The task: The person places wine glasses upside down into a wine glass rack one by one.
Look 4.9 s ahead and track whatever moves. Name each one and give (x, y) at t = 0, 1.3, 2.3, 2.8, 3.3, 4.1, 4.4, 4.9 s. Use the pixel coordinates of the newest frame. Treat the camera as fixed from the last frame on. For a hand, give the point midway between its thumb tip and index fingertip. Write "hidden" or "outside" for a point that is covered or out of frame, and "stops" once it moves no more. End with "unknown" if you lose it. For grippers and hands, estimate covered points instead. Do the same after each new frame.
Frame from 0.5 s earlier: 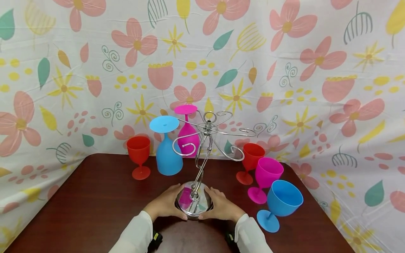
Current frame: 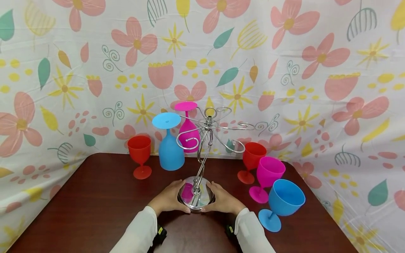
red plastic wine glass: (140, 154) (142, 153) (139, 163) (139, 166) (135, 175) (165, 189) (167, 186) (174, 186)
left hand: (194, 195) (153, 142) (150, 149) (147, 152) (139, 168) (151, 180) (152, 181) (158, 183)

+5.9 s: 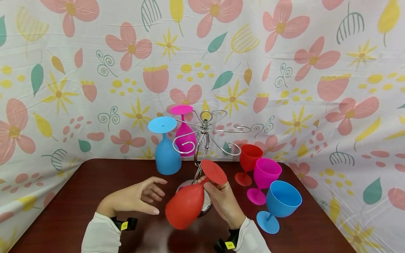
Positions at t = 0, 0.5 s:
left hand: (168, 196) (192, 187)

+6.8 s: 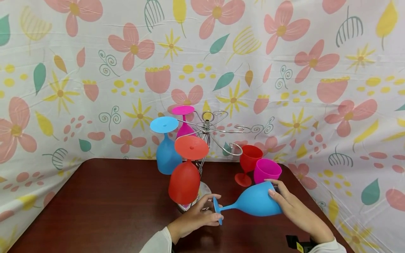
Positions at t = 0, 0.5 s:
left hand: (226, 205) (224, 197)

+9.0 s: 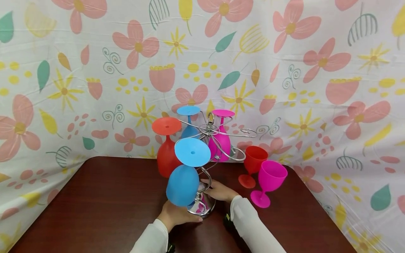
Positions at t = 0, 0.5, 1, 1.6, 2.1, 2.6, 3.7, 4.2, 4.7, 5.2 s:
red plastic wine glass: (167, 150) (168, 150) (171, 129) (185, 135) stops
blue plastic wine glass: (185, 176) (186, 175) (171, 169) (167, 154) (168, 153) (167, 153) (168, 149) stops
left hand: (202, 202) (203, 201) (197, 201) (188, 201) (189, 201) (194, 202) (195, 198) stops
right hand: (207, 185) (202, 184) (211, 189) (215, 195) (209, 200) (209, 204) (211, 202) (239, 201) (274, 170) (273, 165)

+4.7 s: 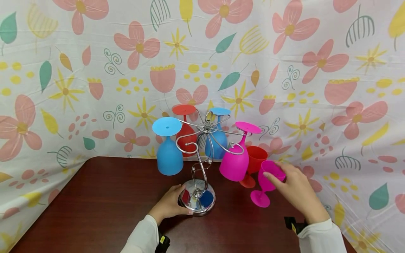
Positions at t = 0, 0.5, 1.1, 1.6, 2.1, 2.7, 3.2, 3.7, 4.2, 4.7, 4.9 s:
pink plastic wine glass: (268, 181) (267, 181) (267, 183) (265, 189) (250, 204) (238, 205) (233, 205) (231, 205) (230, 206) (215, 205) (213, 204)
left hand: (195, 198) (195, 198) (195, 198) (195, 198) (195, 198) (197, 201) (214, 204) (221, 203) (221, 206) (215, 191) (216, 190)
right hand: (274, 169) (273, 164) (268, 168) (271, 171) (263, 183) (255, 189) (248, 191) (242, 193) (242, 195) (227, 197) (222, 198)

